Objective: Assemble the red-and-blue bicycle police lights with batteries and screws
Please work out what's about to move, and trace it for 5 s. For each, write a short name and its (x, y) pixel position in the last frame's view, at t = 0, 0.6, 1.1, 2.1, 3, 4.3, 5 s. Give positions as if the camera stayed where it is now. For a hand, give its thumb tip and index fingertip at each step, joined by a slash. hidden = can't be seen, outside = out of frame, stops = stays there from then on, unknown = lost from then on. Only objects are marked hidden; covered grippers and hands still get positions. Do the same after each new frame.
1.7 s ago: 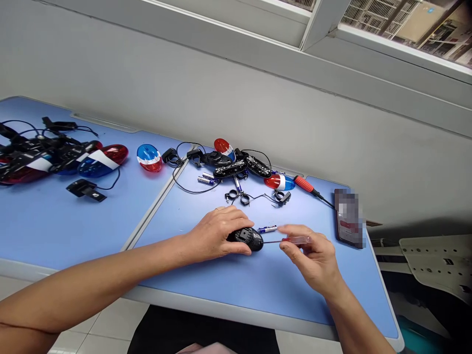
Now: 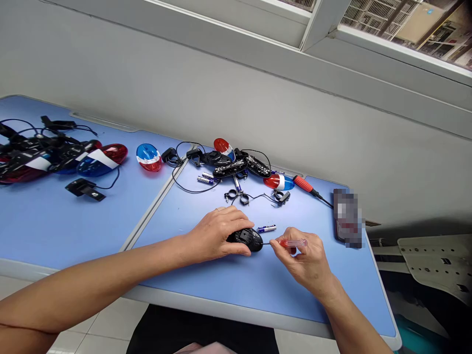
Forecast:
red-and-blue bicycle light with black base: (246, 239) (245, 240) (245, 238) (233, 189) (255, 251) (254, 242) (255, 237)
clear-and-red screwdriver: (285, 243) (286, 244) (295, 250) (293, 225) (304, 207) (301, 214) (309, 212)
black wired switch button: (281, 198) (281, 198) (281, 198) (281, 198) (281, 198) (295, 203) (299, 209)
left hand: (253, 253)/(254, 229) (254, 255)/(254, 229) (251, 265)/(259, 221) (226, 172)/(245, 186) (251, 266)/(270, 248) (249, 259)/(258, 239) (242, 199)/(250, 197)
right hand: (274, 239)/(281, 253) (274, 235)/(284, 255) (283, 241)/(289, 257) (284, 227)/(281, 219) (297, 209)/(297, 201) (307, 214)/(298, 216) (311, 211)/(303, 211)

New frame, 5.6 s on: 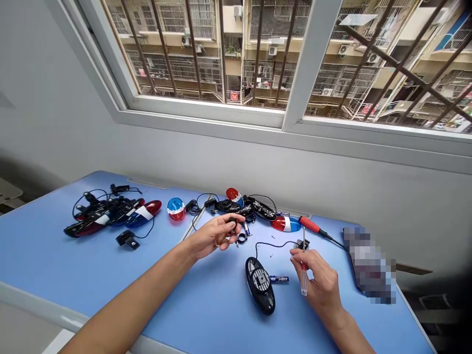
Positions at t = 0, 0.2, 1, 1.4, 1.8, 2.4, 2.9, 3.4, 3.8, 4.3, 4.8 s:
clear-and-red screwdriver: (304, 265) (302, 265) (301, 265) (300, 268) (300, 268) (299, 269) (300, 272) (301, 274) (302, 270) stops
left hand: (238, 223)/(243, 222) (242, 228)/(236, 232) (225, 227)/(230, 228) (231, 227)/(231, 232) (233, 226)/(233, 230) (235, 228)/(233, 233) (235, 238)/(237, 229) (221, 235)/(229, 235) (221, 209)/(224, 209) (238, 195)/(239, 191) (234, 191)/(239, 190)

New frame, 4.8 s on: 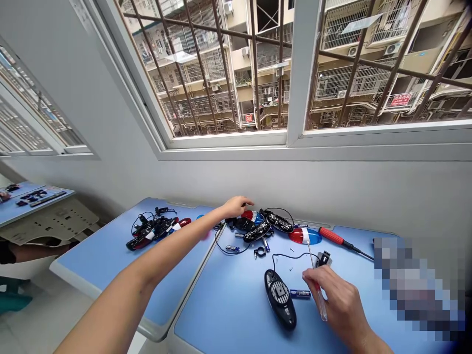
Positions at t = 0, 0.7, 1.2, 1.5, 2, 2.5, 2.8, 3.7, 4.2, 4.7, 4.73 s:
clear-and-red screwdriver: (316, 283) (317, 288) (315, 286) (315, 291) (314, 291) (315, 293) (315, 292) (314, 293) (313, 299) (312, 305) (311, 305)
black ring clamp: hidden hidden hidden hidden hidden hidden hidden hidden (254, 262) (275, 276) (274, 276)
black ring clamp: (260, 252) (260, 252) (260, 252) (263, 246) (268, 258) stops
left hand: (249, 206)/(255, 205) (264, 211)/(266, 210) (246, 252)/(251, 253) (248, 251)/(257, 249) (240, 265)/(256, 249) (241, 257)/(250, 252) (244, 252)/(249, 251) (243, 251)/(247, 254) (264, 270)/(263, 271) (298, 297)/(290, 297) (298, 297)/(290, 298)
right hand: (310, 279)/(305, 280) (314, 281)/(306, 286) (311, 280)/(305, 287) (312, 282)/(305, 290) (312, 283)/(305, 292) (313, 284)/(305, 292) (313, 284)/(305, 292) (312, 285)/(305, 293) (304, 292)/(299, 295) (299, 295)/(297, 302) (299, 295)/(296, 302)

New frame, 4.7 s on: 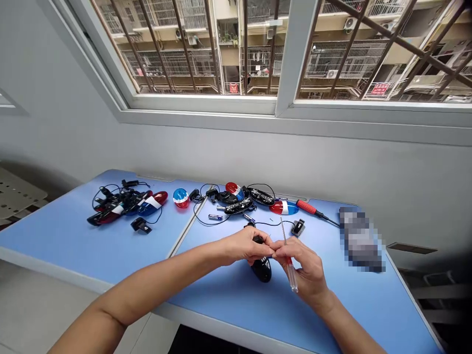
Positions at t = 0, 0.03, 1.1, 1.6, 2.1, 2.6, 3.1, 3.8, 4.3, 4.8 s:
clear-and-red screwdriver: (288, 260) (288, 260) (293, 248) (288, 250) (285, 251) (281, 252) (288, 255) (287, 277) (291, 275) (301, 266)
black ring clamp: (257, 239) (257, 240) (255, 239) (253, 243) (257, 243) (255, 244) (262, 253) hidden hidden (261, 240)
left hand: (277, 254)/(270, 255) (277, 254)/(269, 256) (250, 245)/(261, 236) (250, 249)/(259, 246) (256, 246)/(263, 239) (257, 248)/(266, 245) (268, 257)/(276, 255) (265, 250)/(268, 251) (268, 254)/(271, 256) (264, 251)/(269, 237)
right hand: (278, 253)/(276, 258) (278, 253)/(276, 258) (280, 245)/(281, 243) (276, 247)/(276, 247) (272, 249)/(273, 249) (268, 250)/(271, 250) (269, 254)/(281, 258) (279, 257)/(270, 247) (276, 254)/(270, 247) (282, 249)/(277, 245)

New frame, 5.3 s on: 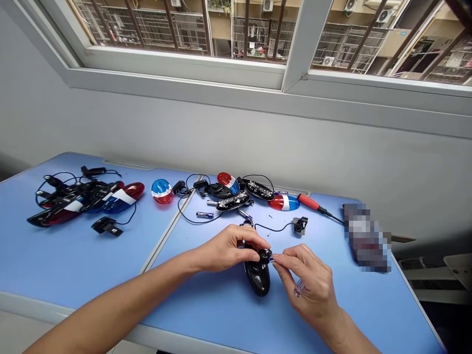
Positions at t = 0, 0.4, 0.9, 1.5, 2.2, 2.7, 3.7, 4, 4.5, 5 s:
clear-and-red screwdriver: (300, 284) (296, 293) (277, 300) (270, 282) (275, 277) (274, 275) (290, 268) (288, 269) (276, 276) (278, 269)
black ring clamp: (263, 254) (263, 254) (262, 258) (261, 252) (262, 249) (263, 248) (271, 251) (272, 250) (265, 256) (264, 250)
black ring clamp: (248, 222) (248, 222) (248, 222) (248, 222) (248, 222) (248, 222) (248, 222) (253, 230) (249, 229) (249, 229)
left hand: (262, 257)/(271, 252) (262, 257)/(268, 252) (259, 263)/(266, 261) (257, 257)/(262, 256) (260, 256)/(261, 251) (261, 257)/(262, 249) (248, 281)/(252, 228) (258, 282)/(259, 223) (259, 284)/(258, 251) (258, 283)/(259, 249)
right hand: (281, 259)/(274, 257) (275, 267)/(267, 267) (281, 287)/(268, 298) (277, 265)/(263, 261) (273, 266)/(260, 260) (269, 264)/(262, 261) (272, 260)/(267, 261) (271, 261)/(266, 262) (268, 268)/(258, 270) (264, 261)/(259, 264)

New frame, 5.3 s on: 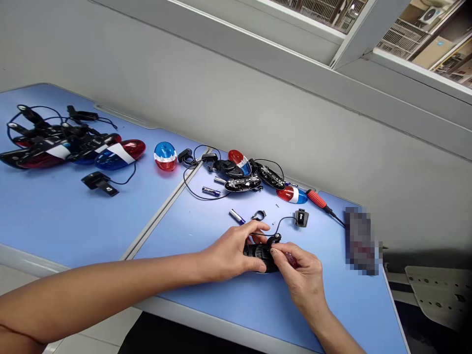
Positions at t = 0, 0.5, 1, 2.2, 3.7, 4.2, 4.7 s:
red-and-blue bicycle light with black base: (260, 257) (259, 252) (261, 252) (263, 254) (271, 259) stops
clear-and-red screwdriver: (291, 260) (286, 261) (290, 257) (282, 276) (330, 277) (322, 261) (310, 253)
black ring clamp: (274, 240) (272, 242) (276, 240) (278, 246) (276, 251) stops
left hand: (264, 269)/(270, 230) (265, 265)/(265, 240) (267, 264)/(266, 247) (271, 253)/(274, 252) (271, 252)/(276, 256) (271, 254)/(275, 258) (269, 269)/(275, 259)
right hand: (272, 250)/(267, 253) (272, 251)/(267, 257) (275, 248)/(271, 254) (282, 262)/(273, 260) (319, 265)/(312, 276) (312, 247)/(312, 270) (300, 237)/(308, 265)

